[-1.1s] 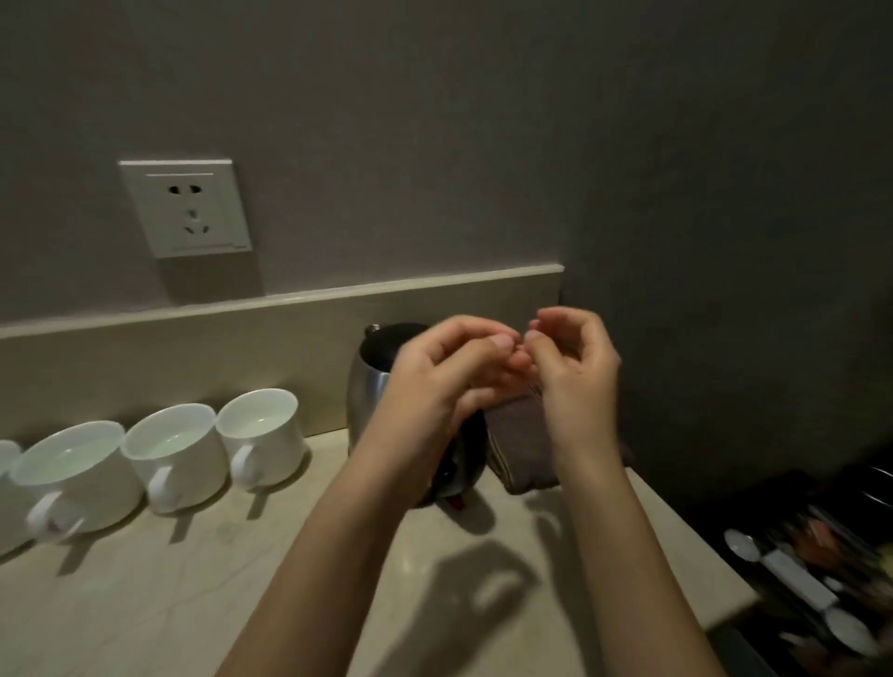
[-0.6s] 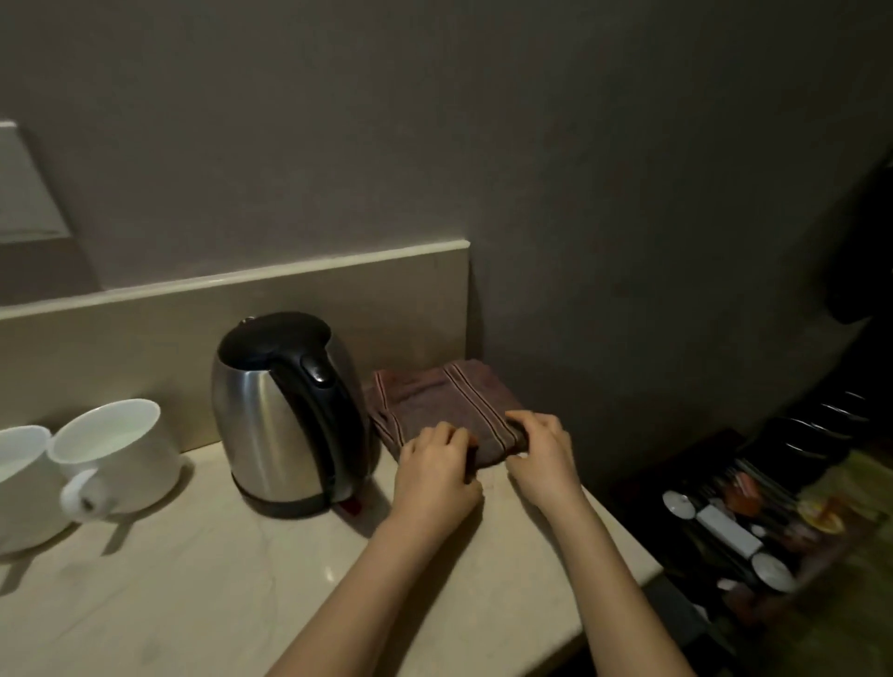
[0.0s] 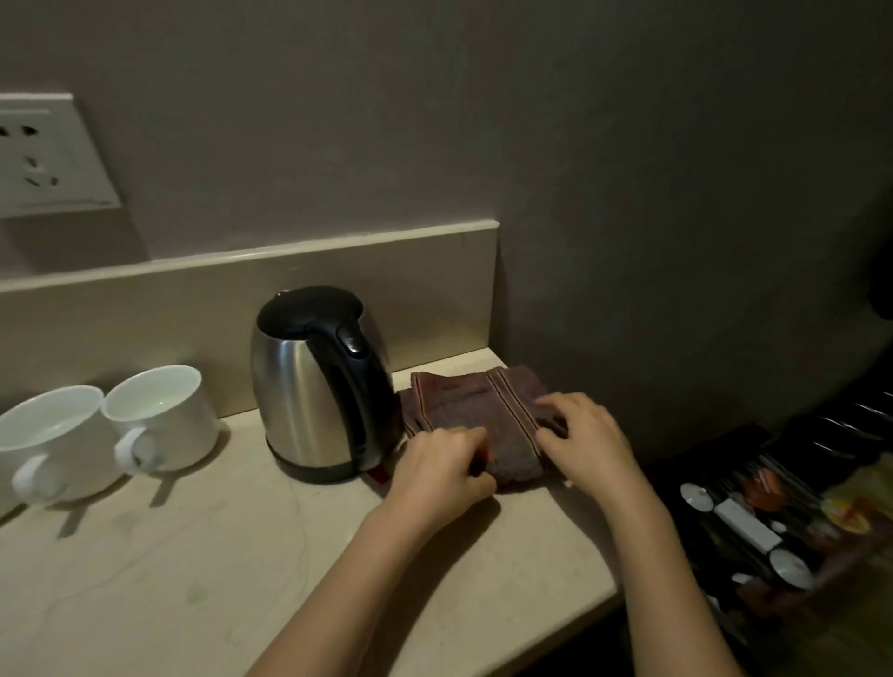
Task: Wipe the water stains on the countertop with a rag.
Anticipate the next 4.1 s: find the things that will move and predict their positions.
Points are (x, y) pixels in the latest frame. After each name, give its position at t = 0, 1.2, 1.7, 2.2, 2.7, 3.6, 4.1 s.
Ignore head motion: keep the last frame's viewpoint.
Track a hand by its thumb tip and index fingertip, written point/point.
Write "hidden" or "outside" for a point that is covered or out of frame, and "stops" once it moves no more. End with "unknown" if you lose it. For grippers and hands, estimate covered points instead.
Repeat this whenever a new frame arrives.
brown striped rag: (488, 423) (444, 557) (248, 606) outside outside (296, 663) (511, 482)
left hand: (500, 465)/(494, 452) (406, 551)/(401, 477) (211, 593)/(221, 513) outside outside (303, 653)/(293, 619) (500, 464)/(477, 438)
right hand: (534, 427)/(528, 407) (450, 555)/(458, 495) (247, 603)/(277, 527) outside outside outside/(303, 638) (504, 479)/(494, 434)

